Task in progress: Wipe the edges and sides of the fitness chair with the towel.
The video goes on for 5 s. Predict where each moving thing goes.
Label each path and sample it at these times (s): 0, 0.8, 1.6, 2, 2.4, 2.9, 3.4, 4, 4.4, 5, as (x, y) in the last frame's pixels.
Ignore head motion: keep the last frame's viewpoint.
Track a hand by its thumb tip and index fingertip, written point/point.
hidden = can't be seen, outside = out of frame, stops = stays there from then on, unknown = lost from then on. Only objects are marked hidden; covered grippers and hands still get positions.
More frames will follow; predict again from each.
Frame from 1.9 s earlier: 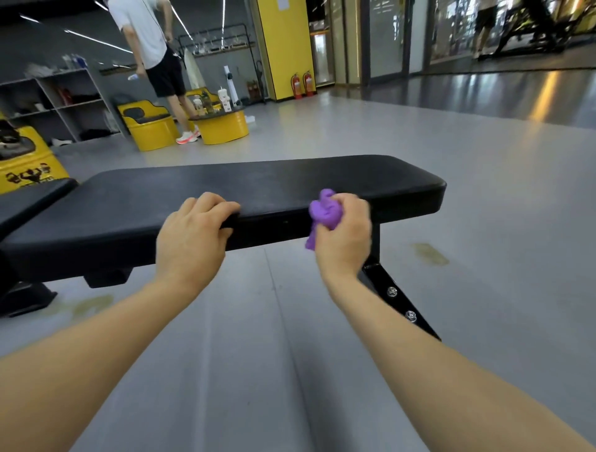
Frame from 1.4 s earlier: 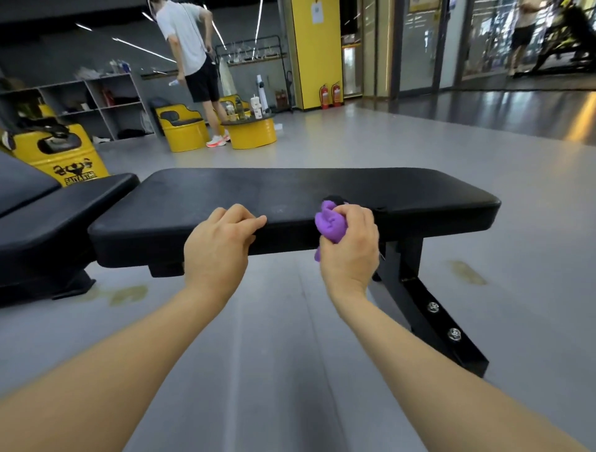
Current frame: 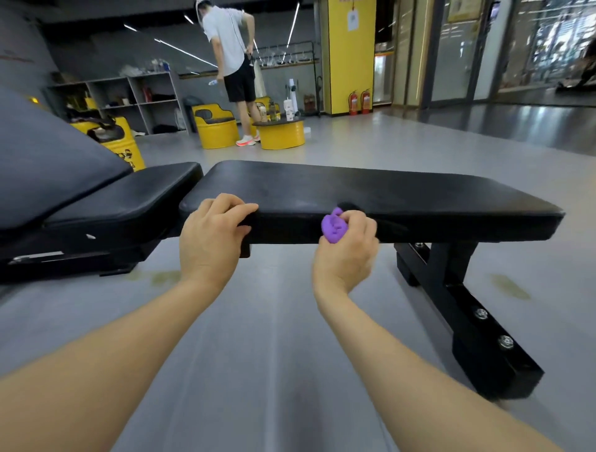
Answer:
purple towel with black trim: (335, 226) (296, 220) (286, 211) (345, 224) (271, 222) (168, 193) (269, 227) (192, 249) (78, 217) (65, 227)
left hand: (241, 227)/(249, 206) (208, 234)/(220, 207) (202, 233)/(215, 211) (202, 232)/(209, 204) (184, 238)/(176, 208) (149, 247)/(162, 225) (181, 260)/(184, 237) (125, 257)/(123, 231) (39, 249)/(41, 219) (42, 238)/(52, 213)
right hand: (339, 228)/(344, 221) (298, 231)/(295, 222) (282, 223)/(271, 216) (349, 229)/(348, 217) (282, 231)/(270, 220) (157, 211)/(151, 208) (257, 241)/(260, 250) (203, 253)/(192, 229) (98, 222)/(68, 200) (62, 229)/(66, 231)

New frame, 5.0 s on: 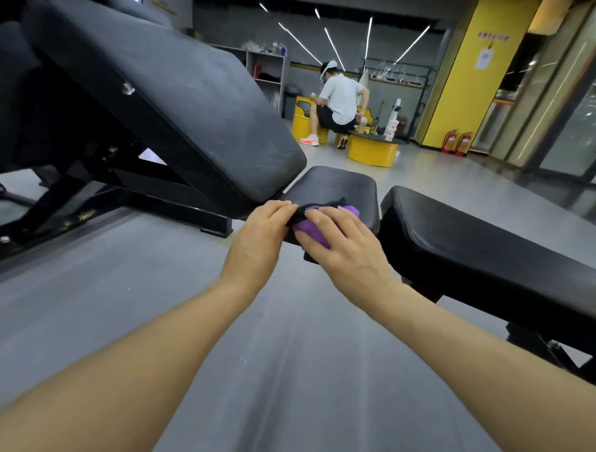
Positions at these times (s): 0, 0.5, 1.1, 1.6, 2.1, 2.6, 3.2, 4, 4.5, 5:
purple towel with black trim: (317, 225) (351, 231) (299, 205) (295, 209) (294, 209) (289, 207) (296, 203) (376, 271) (312, 243) (293, 198)
left hand: (281, 223)/(295, 203) (279, 226)/(292, 208) (280, 222)/(293, 218) (280, 224)/(295, 214) (279, 225)/(297, 215) (240, 228)/(257, 202) (231, 238)/(252, 203) (257, 233)/(264, 197) (237, 233)/(254, 198) (206, 219)/(239, 190)
right hand: (322, 228)/(308, 226) (352, 231)/(353, 220) (302, 224)/(301, 207) (293, 217)/(305, 197) (301, 232)/(308, 211) (286, 230)/(278, 233) (284, 237)/(279, 243) (391, 250)/(395, 254) (326, 252)/(326, 235) (277, 232)/(277, 239)

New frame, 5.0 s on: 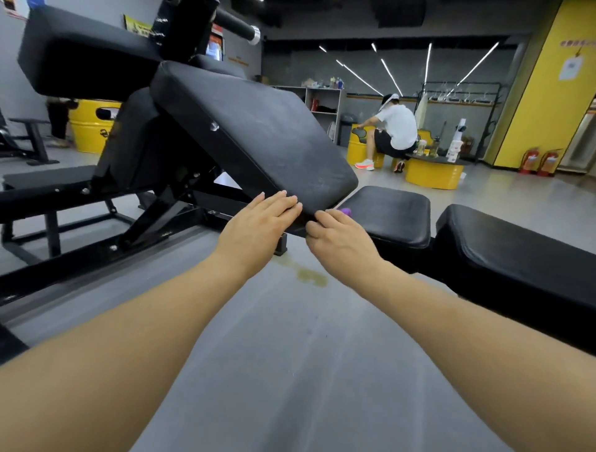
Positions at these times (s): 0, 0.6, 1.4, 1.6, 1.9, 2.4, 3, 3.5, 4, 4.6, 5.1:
purple towel with black trim: (341, 213) (353, 237) (253, 152) (234, 155) (210, 140) (209, 145) (173, 113) (180, 114) (228, 143) (289, 218) (154, 114)
left hand: (264, 230)/(293, 206) (261, 239)/(290, 211) (194, 149)/(198, 115) (171, 116)/(163, 72) (162, 115)/(159, 70) (154, 118)/(163, 78) (137, 124)/(151, 85) (134, 122)/(152, 83) (179, 167)/(181, 131) (256, 194)/(258, 196) (134, 72)/(149, 100)
right hand: (325, 244)/(325, 251) (358, 258)/(345, 258) (254, 145)/(255, 136) (239, 177)/(241, 133) (212, 143)/(199, 96) (211, 133)/(188, 114) (166, 105)/(158, 107) (181, 130)/(163, 117) (222, 167)/(213, 175) (287, 202)/(275, 196) (215, 116)/(205, 111)

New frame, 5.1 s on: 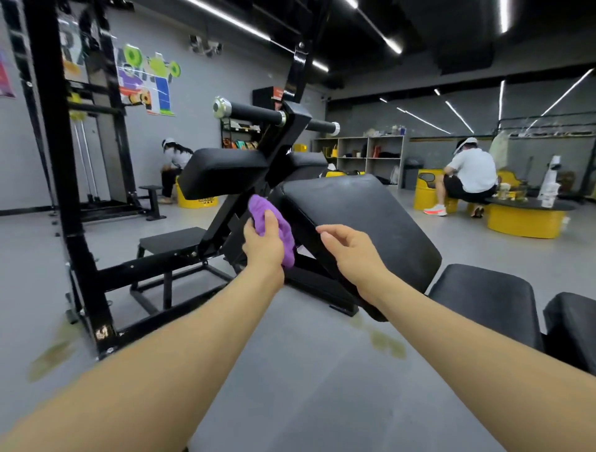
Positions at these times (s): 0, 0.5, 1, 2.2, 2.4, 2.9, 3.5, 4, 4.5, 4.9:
purple towel with black trim: (276, 228) (309, 222) (374, 287) (413, 319) (393, 328) (419, 326) (528, 289) hidden hidden hidden
left hand: (268, 204)/(271, 215) (311, 239)/(295, 229) (377, 304)/(369, 301) (405, 351)/(405, 334) (373, 344)/(373, 338) (380, 336)/(391, 332) (512, 287)/(500, 273) unknown
right hand: (324, 233)/(315, 226) (399, 277)/(390, 265) (436, 308)/(422, 302) (456, 328)/(436, 322) (472, 337)/(451, 327) (480, 331)/(457, 321) outside unknown

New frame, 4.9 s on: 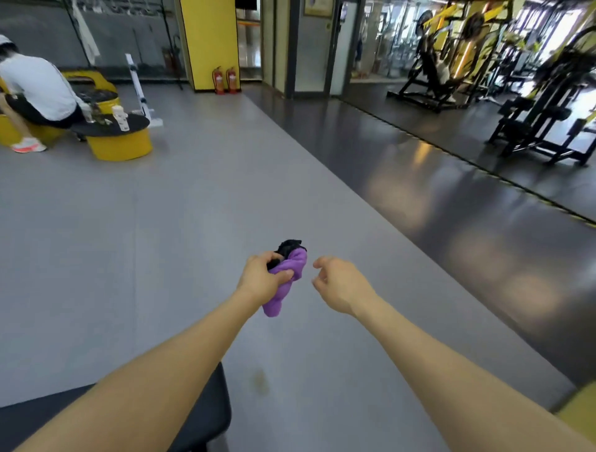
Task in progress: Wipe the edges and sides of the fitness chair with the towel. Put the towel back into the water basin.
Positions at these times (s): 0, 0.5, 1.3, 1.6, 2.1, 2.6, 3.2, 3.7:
purple towel with black trim: (288, 270) (289, 200) (160, 157) (94, 140) outside outside outside outside
left hand: (290, 272)/(284, 261) (289, 189)/(287, 184) (157, 149)/(158, 158) (77, 130)/(90, 135) outside outside outside outside
right hand: (318, 275)/(316, 260) (290, 185)/(287, 188) (153, 148)/(154, 149) (91, 137)/(98, 147) outside outside outside outside

